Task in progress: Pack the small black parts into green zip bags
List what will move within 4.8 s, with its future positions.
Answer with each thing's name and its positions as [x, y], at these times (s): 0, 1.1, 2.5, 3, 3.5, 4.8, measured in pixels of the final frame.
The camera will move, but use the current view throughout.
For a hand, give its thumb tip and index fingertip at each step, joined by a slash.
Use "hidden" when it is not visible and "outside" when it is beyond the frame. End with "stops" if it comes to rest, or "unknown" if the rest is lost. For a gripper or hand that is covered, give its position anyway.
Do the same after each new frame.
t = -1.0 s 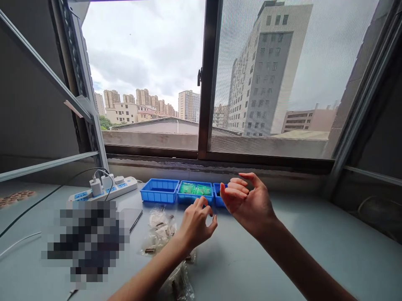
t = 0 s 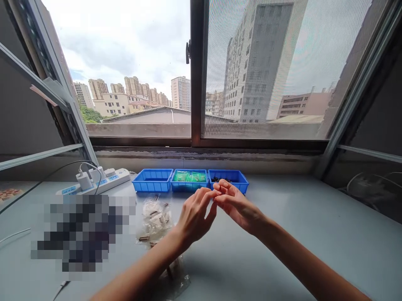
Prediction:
left hand: [213, 202]/[219, 198] [197, 190]/[202, 190] [195, 205]/[188, 205] [210, 214]/[205, 214] [209, 213]/[204, 215] [197, 207]/[190, 204]
right hand: [215, 202]/[224, 191] [215, 192]/[226, 187] [216, 204]/[224, 190] [217, 209]/[223, 192] stops

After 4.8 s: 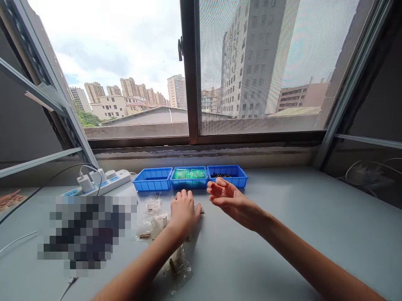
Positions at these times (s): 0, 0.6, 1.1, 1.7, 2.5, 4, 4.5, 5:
small clear zip bag with metal parts: hidden [206, 213] [206, 213] [201, 212] [199, 197] [150, 174] hidden hidden
left hand: [197, 203]/[191, 200] [205, 206]/[196, 203] [216, 217]/[204, 207] [204, 213]/[195, 208] [204, 194]/[201, 188] [152, 175]/[151, 172] [155, 180]/[154, 173] [192, 194]/[195, 196]
right hand: [214, 205]/[223, 190] [229, 207]/[224, 187] [231, 183]/[230, 187] [224, 181]/[221, 185] [202, 204]/[202, 198] [206, 213]/[203, 208] [205, 213]/[201, 207] [203, 216]/[198, 212]

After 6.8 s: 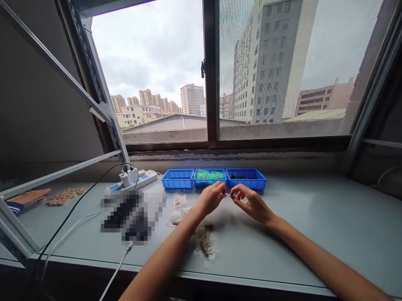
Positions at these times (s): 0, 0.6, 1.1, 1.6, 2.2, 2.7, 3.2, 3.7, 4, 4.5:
small clear zip bag with metal parts: [227, 195] [230, 190] [230, 188] [182, 172] [184, 174] hidden hidden hidden hidden hidden
small clear zip bag with metal parts: [180, 201] [180, 201] [180, 201] hidden hidden hidden [182, 205] [226, 189] [229, 192] [230, 186]
left hand: [223, 196]/[225, 195] [222, 190]/[225, 190] [227, 191]/[225, 193] [180, 174]/[179, 170] [183, 175]/[185, 171] [182, 178]/[185, 178] [195, 196]/[196, 191] [225, 195]/[227, 188] [232, 192]/[229, 187] [229, 187]/[227, 185]
right hand: [233, 197]/[231, 197] [233, 192]/[232, 190] [235, 190]/[232, 184] [235, 196]/[230, 193] [234, 199]/[229, 198] [234, 200]/[230, 200] [234, 201]/[230, 202] [230, 198]/[228, 189] [229, 194]/[229, 190] [235, 187]/[234, 190]

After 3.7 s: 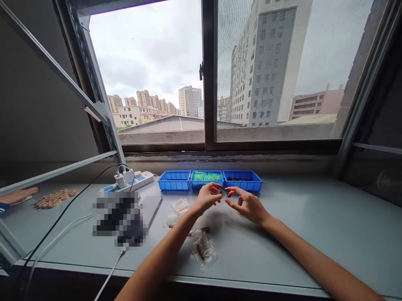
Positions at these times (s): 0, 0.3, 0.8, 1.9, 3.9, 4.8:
small clear zip bag with metal parts: [222, 191] [226, 194] [227, 188] [181, 178] hidden hidden
clear bag of brass-colored pins: [204, 250] [204, 250] [204, 250] [204, 250] [211, 230] [216, 233]
bunch of clear parts bags: [191, 225] [191, 225] [191, 225] [191, 225] [201, 223] [207, 210]
left hand: [222, 197]/[224, 190] [229, 194]/[226, 189] [226, 189]/[224, 187] [180, 179]/[184, 176] [214, 210]/[202, 203] [198, 236]/[202, 216]
right hand: [227, 201]/[225, 191] [226, 197]/[225, 192] [232, 189]/[231, 192] [232, 202]/[227, 202] [218, 224]/[210, 218] [220, 216]/[215, 211]

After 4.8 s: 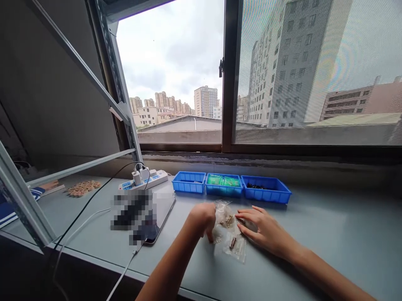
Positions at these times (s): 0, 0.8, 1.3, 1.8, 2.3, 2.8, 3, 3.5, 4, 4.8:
small clear zip bag with metal parts: hidden [238, 211] [243, 204] [252, 209] [261, 214] [246, 206] [245, 204] [247, 203] [241, 198] [194, 179]
bunch of clear parts bags: [224, 218] [234, 220] [232, 211] stops
left hand: [213, 245]/[218, 223] [239, 212]/[226, 212] [235, 206]/[228, 213] [247, 214]/[248, 211] [257, 210]/[254, 208] [241, 203]/[239, 202] [243, 206]/[240, 205] [241, 208]/[241, 208] [233, 200]/[233, 202] [192, 180]/[196, 179]
right hand: [238, 226]/[232, 219] [242, 219]/[245, 216] [248, 205]/[252, 207] [249, 207]/[251, 212] [255, 208]/[255, 212] [253, 205]/[250, 208] [250, 206]/[250, 206] [254, 208]/[252, 210] [252, 204]/[250, 200] [251, 211]/[247, 211]

